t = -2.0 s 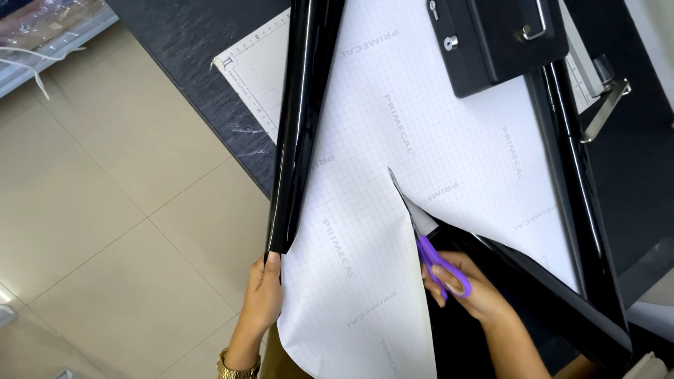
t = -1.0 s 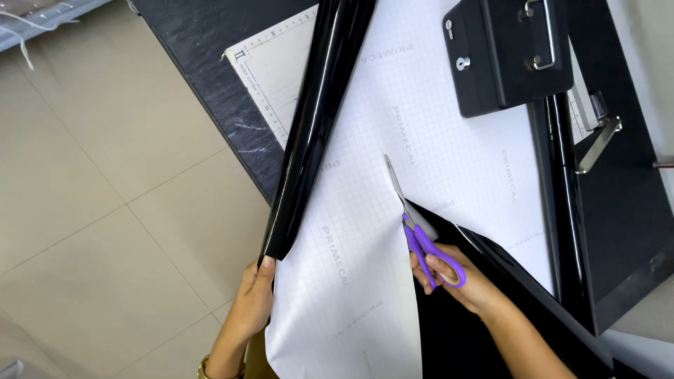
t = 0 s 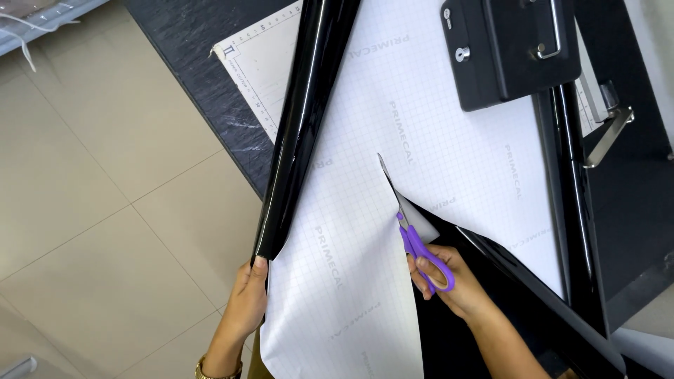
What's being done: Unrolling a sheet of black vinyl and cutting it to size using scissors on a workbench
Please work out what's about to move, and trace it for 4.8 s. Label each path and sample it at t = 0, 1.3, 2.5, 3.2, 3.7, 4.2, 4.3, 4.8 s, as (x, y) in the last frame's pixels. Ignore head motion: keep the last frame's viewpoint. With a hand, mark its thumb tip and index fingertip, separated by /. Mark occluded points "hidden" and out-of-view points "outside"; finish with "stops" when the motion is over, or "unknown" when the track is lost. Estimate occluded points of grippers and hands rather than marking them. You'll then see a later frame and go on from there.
purple-handled scissors: (405, 222) (402, 206) (384, 203) (393, 202) (395, 203) (392, 204) (392, 203) (391, 193)
black vinyl sheet with white backing: (332, 200) (333, 197) (309, 182) (296, 161) stops
left hand: (261, 254)/(277, 277) (260, 257)/(280, 268) (224, 123)/(218, 75) (233, 142)/(213, 88) (225, 144)/(207, 95) (217, 143)/(200, 96) (215, 143)/(198, 96) (216, 145)/(203, 100)
right hand: (415, 259)/(411, 273) (411, 240)/(415, 260) (391, 236)/(391, 246) (397, 239)/(399, 228) (400, 238)/(401, 229) (396, 239)/(397, 229) (397, 238)/(398, 229) (396, 228)/(396, 217)

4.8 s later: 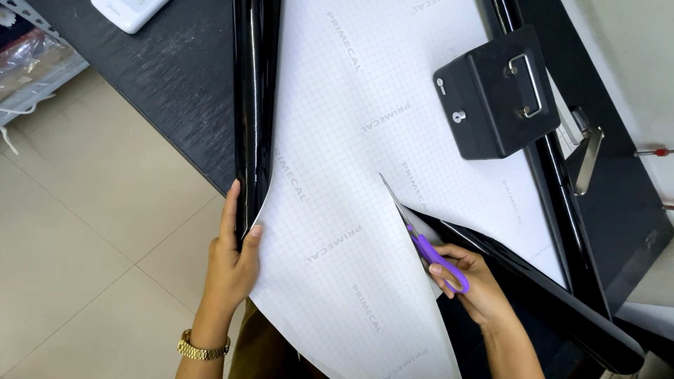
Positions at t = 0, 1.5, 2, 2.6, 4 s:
purple-handled scissors: (415, 234) (399, 212) (398, 213) (393, 204) (386, 179)
left hand: (254, 227)/(233, 185) (247, 225)/(229, 186) (243, 225)/(226, 186) (243, 228)/(227, 190) (230, 230)/(223, 190)
right hand: (427, 267)/(424, 255) (414, 246)/(412, 236) (414, 244)/(406, 234) (408, 235)/(403, 231) (399, 206)/(396, 205)

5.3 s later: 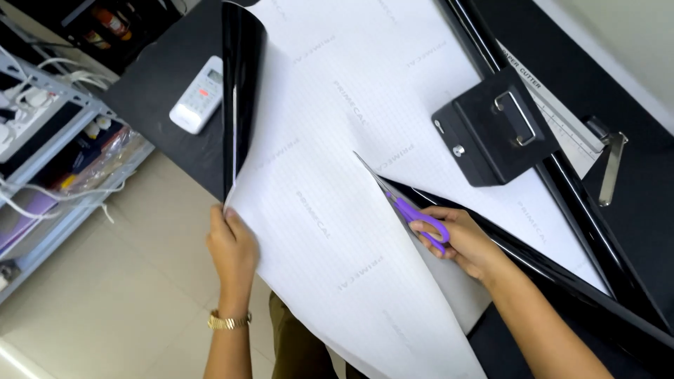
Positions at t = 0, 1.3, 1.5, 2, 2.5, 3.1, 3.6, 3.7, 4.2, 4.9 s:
purple-handled scissors: (396, 200) (413, 203) (408, 198) (394, 188) (388, 181) (384, 170) (375, 164) (373, 160) (366, 150) (357, 136)
left hand: (230, 216)/(233, 212) (251, 227)/(264, 230) (250, 227)/(263, 232) (246, 225)/(260, 232) (247, 225)/(261, 231) (252, 223)/(268, 225) (252, 225)/(268, 219) stops
right hand: (414, 226)/(410, 224) (430, 234)/(425, 225) (425, 228)/(421, 223) (408, 214)/(403, 211) (403, 209)/(399, 206) (398, 195)/(394, 192) (389, 189)/(386, 187) (386, 185)/(385, 184) (377, 177)/(381, 174) (364, 159)/(366, 160)

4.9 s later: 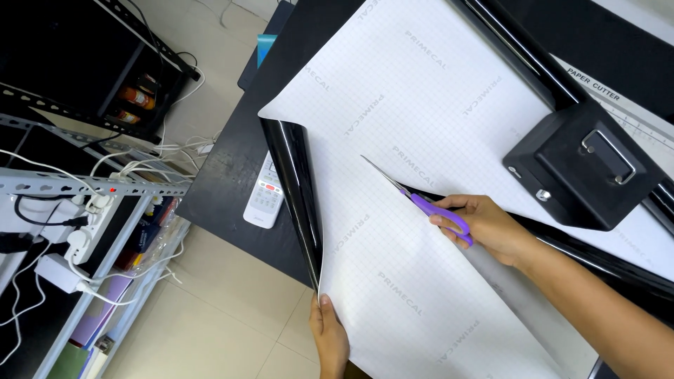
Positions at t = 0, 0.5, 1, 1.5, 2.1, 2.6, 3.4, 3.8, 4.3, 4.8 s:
purple-handled scissors: (414, 197) (406, 192) (405, 189) (397, 182) (390, 170) (386, 165) (362, 148) (359, 145) (347, 135) (332, 127)
black vinyl sheet with white backing: (400, 295) (401, 294) (404, 298) (412, 300) (415, 299) (421, 302) (418, 298) (417, 300) (419, 299) (414, 302)
left hand: (322, 296)/(333, 284) (323, 298)/(331, 285) (325, 305)/(325, 298) (329, 303)/(340, 288) (330, 304)/(337, 288) (335, 307)/(340, 293) (332, 306)/(335, 295) (331, 307)/(339, 293) (332, 308)/(335, 298) (329, 308)/(342, 291)
right hand: (428, 221)/(429, 220) (420, 216)/(421, 214) (419, 213)/(409, 199) (410, 203)/(406, 191) (402, 190)/(396, 191) (403, 185)/(398, 184) (376, 163)/(385, 173) (373, 161)/(380, 169) (358, 153)/(360, 154) (340, 142)/(347, 149)

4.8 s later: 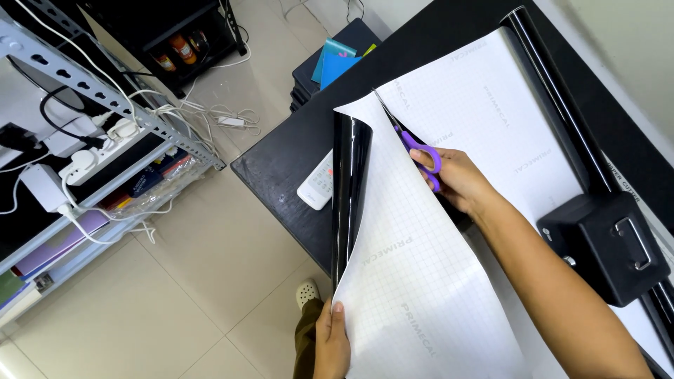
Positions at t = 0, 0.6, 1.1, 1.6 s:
purple-handled scissors: (404, 136) (396, 115) (506, 272) (490, 325)
black vinyl sheet with white backing: (418, 318) (412, 317) (257, 293) (51, 184)
left hand: (336, 301)/(347, 289) (327, 306)/(335, 291) (171, 316)/(157, 312) outside
right hand: (408, 151)/(408, 159) (403, 138)/(399, 137) (513, 309)/(515, 273) (486, 352)/(499, 339)

